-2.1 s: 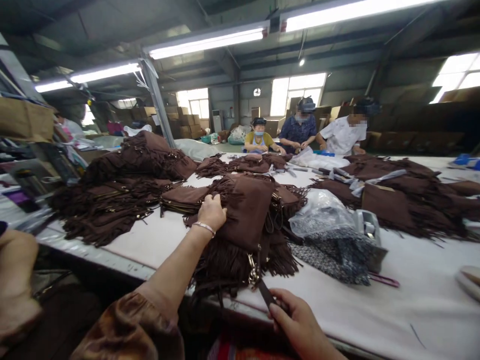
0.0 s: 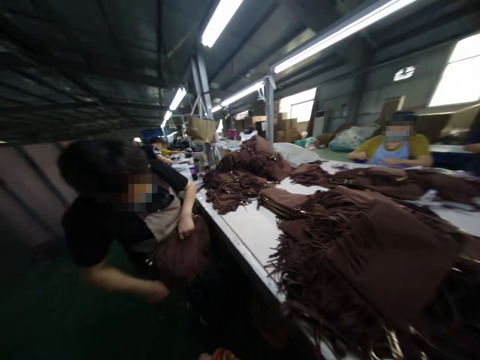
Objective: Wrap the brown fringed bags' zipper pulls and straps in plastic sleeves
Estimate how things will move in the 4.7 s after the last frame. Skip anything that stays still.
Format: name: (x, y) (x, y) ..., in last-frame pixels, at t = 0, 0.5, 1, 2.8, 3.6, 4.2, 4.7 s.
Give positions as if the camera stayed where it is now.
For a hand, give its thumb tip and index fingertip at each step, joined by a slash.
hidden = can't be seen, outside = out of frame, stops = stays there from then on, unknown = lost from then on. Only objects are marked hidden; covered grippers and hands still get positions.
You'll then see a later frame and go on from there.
brown fringed bag with wrist strap: hidden hidden (384, 256) (394, 257) (390, 258) (393, 261) (387, 260)

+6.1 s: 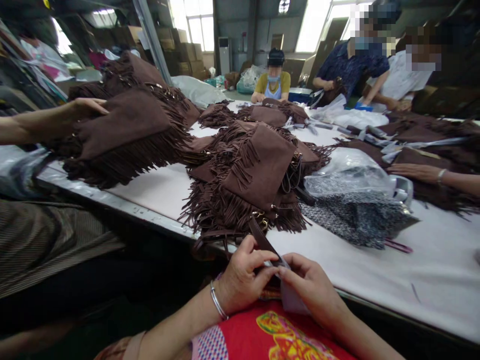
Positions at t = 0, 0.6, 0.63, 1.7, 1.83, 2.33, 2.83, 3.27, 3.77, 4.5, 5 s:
brown fringed bag with wrist strap: (257, 170) (257, 169) (257, 169) (257, 169) (257, 169) (258, 169) (258, 168) (258, 167) (260, 173) (262, 180) (264, 179)
long clear plastic sleeve: (289, 288) (280, 276) (281, 275) (280, 273) (283, 275) (259, 261) (255, 257) (254, 255) (262, 241) (254, 256) (263, 251)
left hand: (274, 268)/(278, 259) (268, 260)/(271, 263) (267, 259)/(271, 262) (258, 236)/(262, 239) (259, 235)/(264, 239) (252, 222)/(255, 219) (251, 208)/(253, 207) (255, 236)/(254, 236) (268, 262)/(272, 256) (261, 247)/(261, 257) (262, 249)/(261, 258)
right hand: (278, 270)/(275, 270) (277, 273)/(273, 265) (277, 272)/(273, 265) (267, 245)/(264, 251) (270, 245)/(267, 251) (262, 236)/(262, 241) (256, 235)/(257, 240) (258, 236)/(259, 242) (263, 222)/(261, 227) (276, 228)/(270, 233) (278, 217)/(275, 222)

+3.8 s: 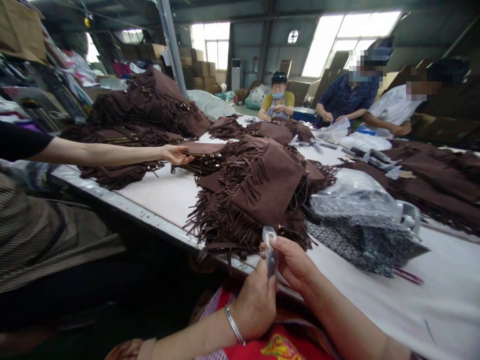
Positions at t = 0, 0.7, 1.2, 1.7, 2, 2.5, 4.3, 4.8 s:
brown fringed bag with wrist strap: (270, 188) (272, 195) (274, 195) (277, 196) (276, 195) (278, 197) stops
long clear plastic sleeve: (270, 258) (261, 273) (270, 268) (266, 285) (264, 272) (269, 263) (271, 257) (274, 264)
left hand: (275, 281)/(280, 274) (269, 264)/(268, 275) (270, 267)/(268, 276) (278, 271)/(280, 284) (273, 262)/(271, 278) (269, 269)/(271, 282) (270, 269)/(265, 283) (265, 279)/(265, 283)
right hand: (271, 238)/(269, 243) (284, 245)/(278, 249) (286, 234)/(283, 239) (273, 256)/(278, 267) (280, 253)/(279, 261) (271, 273)/(268, 273) (409, 269)/(408, 275) (273, 273)/(279, 290)

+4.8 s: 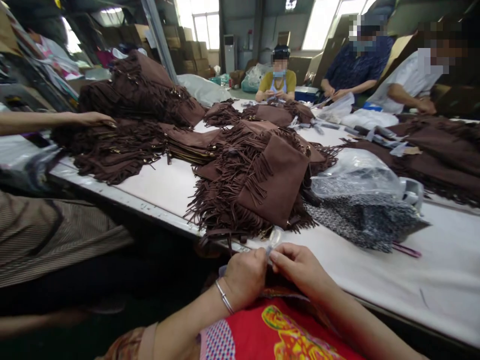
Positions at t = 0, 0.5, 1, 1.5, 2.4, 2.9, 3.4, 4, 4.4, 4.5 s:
left hand: (264, 261)/(264, 264) (263, 262)/(266, 246) (266, 259)/(267, 266) (272, 256)/(272, 267) (271, 245)/(271, 263) (278, 246)/(281, 264) (274, 257)/(270, 264) (277, 259)/(282, 259) (280, 251)/(281, 251) (279, 250)/(281, 251)
right hand: (270, 254)/(277, 269) (270, 252)/(276, 265) (272, 258)/(275, 264) (273, 255)/(277, 266) (274, 237)/(269, 242) (282, 239)/(263, 235) unknown

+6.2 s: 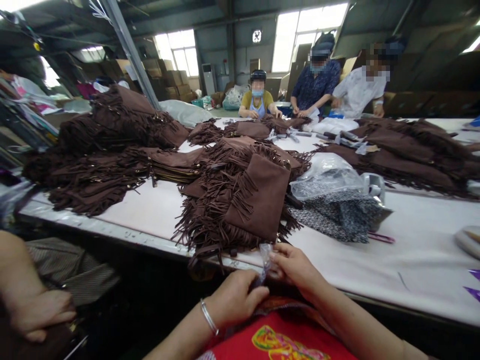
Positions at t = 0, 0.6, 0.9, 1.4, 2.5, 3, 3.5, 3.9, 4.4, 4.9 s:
brown fringed bag with wrist strap: (256, 197) (256, 198) (257, 202) (256, 202) hidden hidden (248, 205) (251, 201) (255, 203) (252, 198)
long clear plastic sleeve: (263, 266) (258, 278) (253, 258) (266, 251) hidden hidden hidden hidden hidden (226, 247)
small clear plastic sleeve: hidden hidden hidden hidden hidden hidden (317, 186) (281, 255) (279, 249) (284, 272)
left hand: (267, 292)/(266, 293) (271, 248)/(267, 257) (259, 246)/(254, 261) (275, 261)/(279, 275) unknown
right hand: (267, 254)/(265, 253) (283, 249)/(279, 234) (283, 250)/(280, 250) (282, 256)/(280, 269) unknown

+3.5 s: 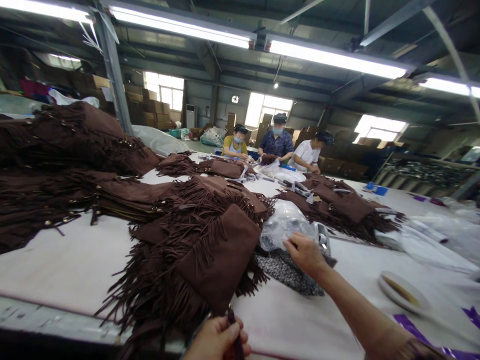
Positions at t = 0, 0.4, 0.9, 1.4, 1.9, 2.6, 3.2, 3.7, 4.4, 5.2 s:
small clear plastic sleeve: (283, 238) (251, 328) (249, 320) (254, 355) (252, 354) (255, 356) (255, 359) (255, 359) (252, 357) (248, 350)
left hand: (242, 321)/(239, 328) (243, 325)/(246, 327) (253, 332)/(254, 334) (239, 309)/(240, 303) (238, 316)/(238, 313) (235, 317)/(235, 314) (235, 318)/(236, 315) (235, 319)/(237, 315) (238, 323)/(239, 321) (243, 330)/(243, 328)
right hand: (286, 242)/(289, 251) (258, 340)/outside (251, 314)/(258, 335) (259, 356)/outside (260, 352)/outside (263, 354)/outside (261, 357)/outside (258, 359)/outside (256, 348)/(251, 353) (254, 342)/(250, 339)

